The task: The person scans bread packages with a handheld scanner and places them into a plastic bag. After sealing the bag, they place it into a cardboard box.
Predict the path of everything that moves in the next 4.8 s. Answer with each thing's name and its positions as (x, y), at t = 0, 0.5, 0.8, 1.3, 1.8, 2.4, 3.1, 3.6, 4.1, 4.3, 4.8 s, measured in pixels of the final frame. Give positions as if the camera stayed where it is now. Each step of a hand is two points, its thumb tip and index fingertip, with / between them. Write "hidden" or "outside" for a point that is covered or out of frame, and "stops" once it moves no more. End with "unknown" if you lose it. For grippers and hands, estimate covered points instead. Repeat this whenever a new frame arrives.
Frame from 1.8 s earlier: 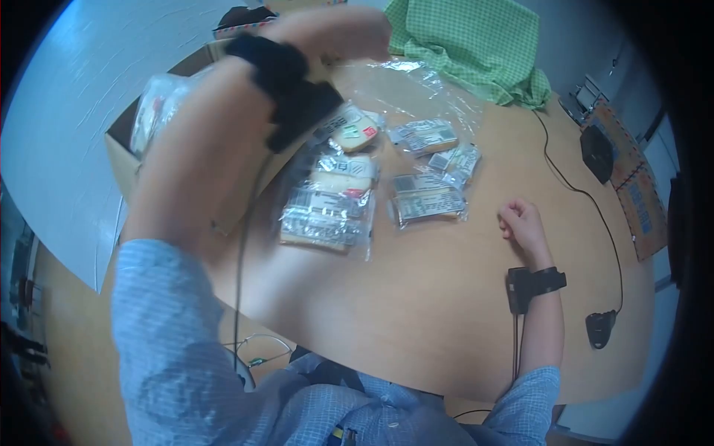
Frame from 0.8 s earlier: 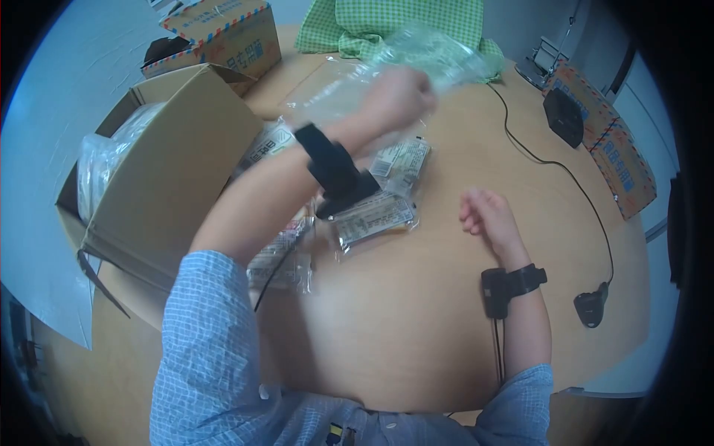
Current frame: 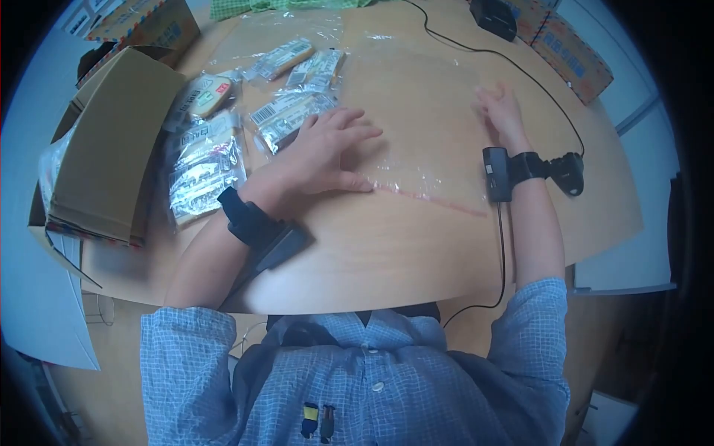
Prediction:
clear zip bag with red strip: (418, 125) (424, 117) (424, 117) (432, 123) (422, 114) (425, 110) (451, 106) (446, 109) (436, 113) (430, 113) (436, 116)
wrapped bread slice: (282, 58) (282, 58) (282, 58) (282, 58) (290, 55) (287, 58) (382, 173) (456, 103) (496, 109) stops
left hand: (362, 187)/(376, 133) (368, 154)/(371, 140) (364, 136)/(367, 133) (371, 124)/(381, 96) (281, 79)/(279, 66) (273, 81)/(263, 57) (330, 144)/(339, 153) (444, 108)/(445, 103) (424, 140)/(432, 128) (338, 131)/(338, 97) (259, 111)/(263, 101)
right hand: (478, 89)/(482, 89) (436, 173)/(434, 143) (437, 165)/(439, 147) (484, 125)/(483, 121) (475, 131)/(477, 119) (457, 134)/(462, 134) (461, 126)/(462, 125) (445, 143)/(445, 139) (467, 127)/(466, 124) (464, 126)/(465, 123) (468, 121)/(468, 120)

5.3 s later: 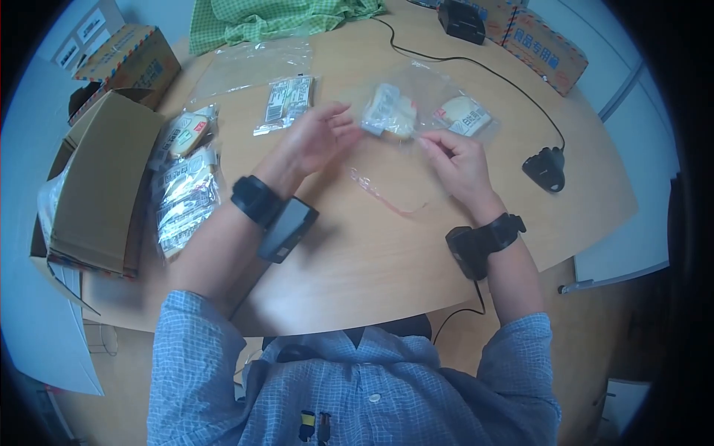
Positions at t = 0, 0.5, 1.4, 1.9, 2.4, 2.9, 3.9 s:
clear zip bag with red strip: (411, 134) (408, 123) (393, 136) (396, 131) (407, 140) (411, 135) (390, 149)
wrapped bread slice: (389, 113) (417, 81) (420, 87) stops
wrapped bread slice: (187, 134) (187, 134) (194, 116) (356, 194) (415, 109) (425, 102) (449, 119)
left hand: (346, 106)/(351, 109) (412, 126)/(412, 107) (183, 120)/(185, 120) (322, 168)/(333, 182) (392, 118)/(393, 114) (429, 120)/(433, 125) (437, 134)/(420, 111)
right hand: (422, 142)/(423, 140) (421, 145)/(420, 142) (425, 140)/(427, 139) (431, 140)/(428, 134) (419, 165)/(416, 160) (419, 163)/(415, 160) (424, 172)/(424, 171)

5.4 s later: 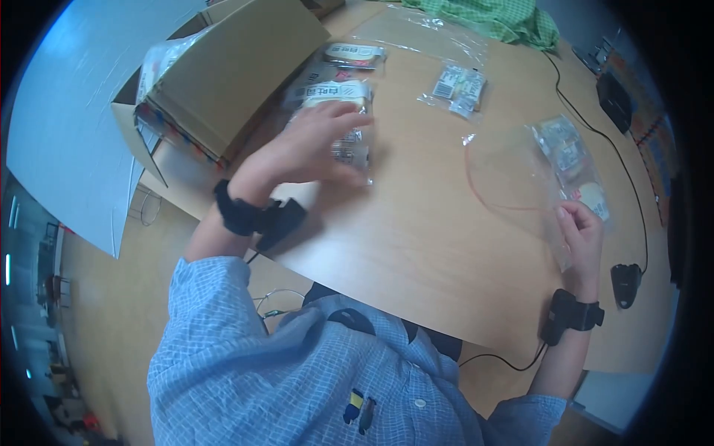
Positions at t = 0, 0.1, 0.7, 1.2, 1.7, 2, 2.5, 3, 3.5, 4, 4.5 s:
clear zip bag with red strip: (533, 184) (534, 182) (533, 186) (547, 190) (563, 203) (567, 202) (573, 208) (557, 214) (518, 229) (511, 229) (506, 206)
wrapped bread slice: (564, 151) (564, 151) (564, 151) (564, 151) (564, 151) (564, 151) (564, 151) (564, 151) (507, 147) (501, 152) (481, 147)
wrapped bread slice: (344, 154) (330, 153) (390, 178) (502, 217) (584, 206) (595, 217) (600, 210) (615, 222) (573, 196) (563, 194) (547, 193)
left hand: (353, 177)/(369, 117) (314, 192)/(322, 128) (360, 177)/(378, 156) (484, 190)/(491, 198) (564, 201)/(568, 202) (580, 214)/(572, 186) (573, 215)/(579, 200) (513, 174)/(538, 143) (415, 219)/(437, 217) (459, 196)/(492, 197) (450, 158)/(444, 183)
right hand: (559, 210)/(556, 211) (559, 211)/(556, 210) (569, 203)/(563, 201) (565, 206)/(555, 196) (552, 218)/(545, 204) (551, 217)/(547, 204) (551, 220)/(545, 208) (583, 203)/(566, 200) (546, 221)/(536, 221) (575, 269)/(567, 245) (552, 279)/(559, 236)

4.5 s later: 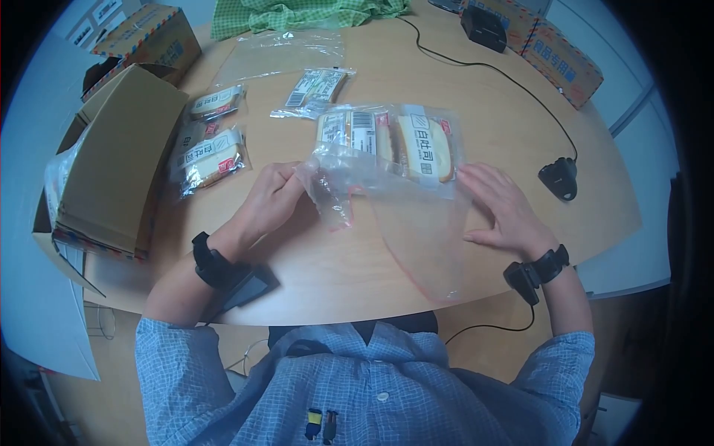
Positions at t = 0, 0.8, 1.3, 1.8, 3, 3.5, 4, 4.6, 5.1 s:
clear zip bag with red strip: (393, 178) (383, 178) (381, 173) (326, 118) (86, 135) (72, 144) stops
clear zip bag with red strip: (282, 54) (282, 54) (282, 54) (282, 54) (282, 54) (280, 55) outside (329, 47) (329, 58)
wrapped bread slice: (355, 136) (331, 170) (361, 181) hidden hidden hidden hidden hidden hidden
wrapped bread slice: (425, 145) (415, 173) (421, 166) hidden hidden hidden hidden hidden hidden
left hand: (315, 163)/(325, 188) (300, 205)/(311, 213) (379, 153)/(371, 115) (366, 108)/(361, 83) (92, 104)/(90, 93) (277, 70)/(281, 66) outside (239, 7)/(258, 10) (239, 13)/(248, 18)
right hand: (479, 217)/(462, 177) (467, 197)/(463, 191) (446, 157)/(447, 144) (471, 140)/(461, 138) (361, 124)/(358, 126) (364, 129)/(365, 128) (364, 128)/(365, 126) (434, 84)/(424, 90) (426, 106)/(425, 104)

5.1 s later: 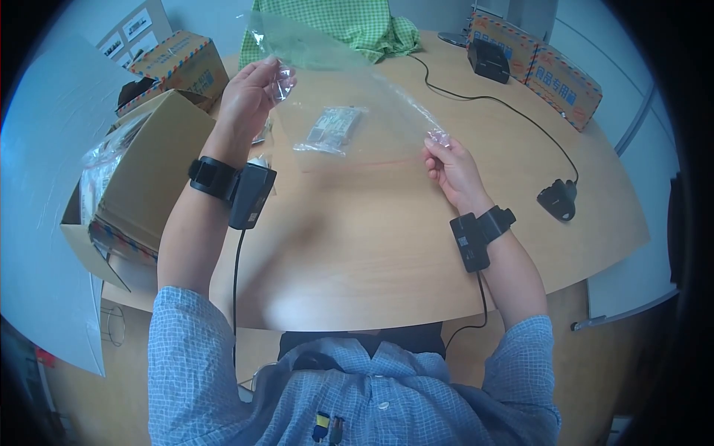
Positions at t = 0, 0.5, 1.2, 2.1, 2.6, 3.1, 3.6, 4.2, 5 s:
clear zip bag with red strip: (346, 98) (353, 101) (388, 174) (399, 143) (400, 129) (413, 137) (412, 133) (419, 137) (408, 136)
wrapped bread slice: (334, 129) (334, 129) (334, 129) (306, 153) (261, 138) (334, 124) (384, 185) (392, 178) (426, 140)
left hand: (271, 57)/(278, 62) (384, 28)/(376, 38) (409, 220)/(428, 187) (304, 187)/(306, 170) (243, 145)/(244, 148) (304, 137)/(299, 132) (368, 219)/(380, 202) (362, 198)/(378, 177) (404, 167)/(403, 151)
right hand: (429, 140)/(428, 139) (414, 153)/(419, 130) (478, 148)/(478, 135) (424, 167)/(435, 150) (428, 171)/(435, 171) (417, 179)/(423, 172) (422, 174)/(425, 172) (429, 155)/(428, 152) (421, 165)/(421, 156)

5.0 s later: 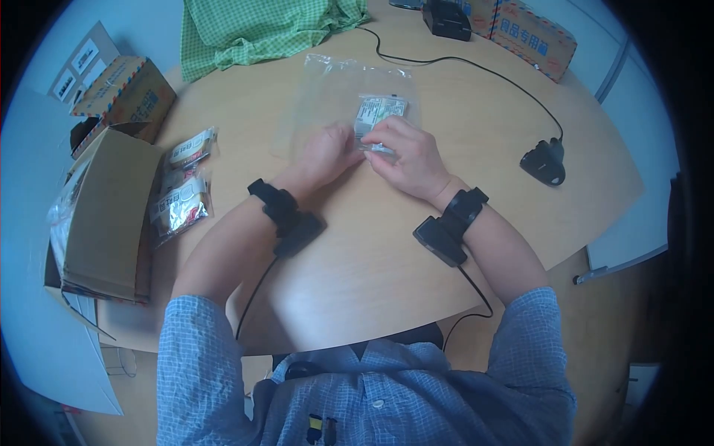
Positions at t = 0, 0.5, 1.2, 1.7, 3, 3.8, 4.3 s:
clear zip bag with red strip: (351, 120) (344, 123) (337, 159) (329, 154) (326, 148) (331, 137) (333, 147)
wrapped bread slice: (181, 206) (181, 206) (184, 201) (233, 238) (310, 133) (312, 121) (323, 119)
left hand: (358, 153)/(356, 135) (362, 172)/(368, 148) (179, 230)/(181, 199) (201, 235)/(208, 213) (308, 198)/(304, 175) (303, 133)/(312, 141) (331, 145)/(327, 146)
right hand: (372, 153)/(371, 142) (407, 114)/(405, 110) (404, 130)/(400, 125) (361, 171)/(358, 150) (355, 173)/(354, 169) stops

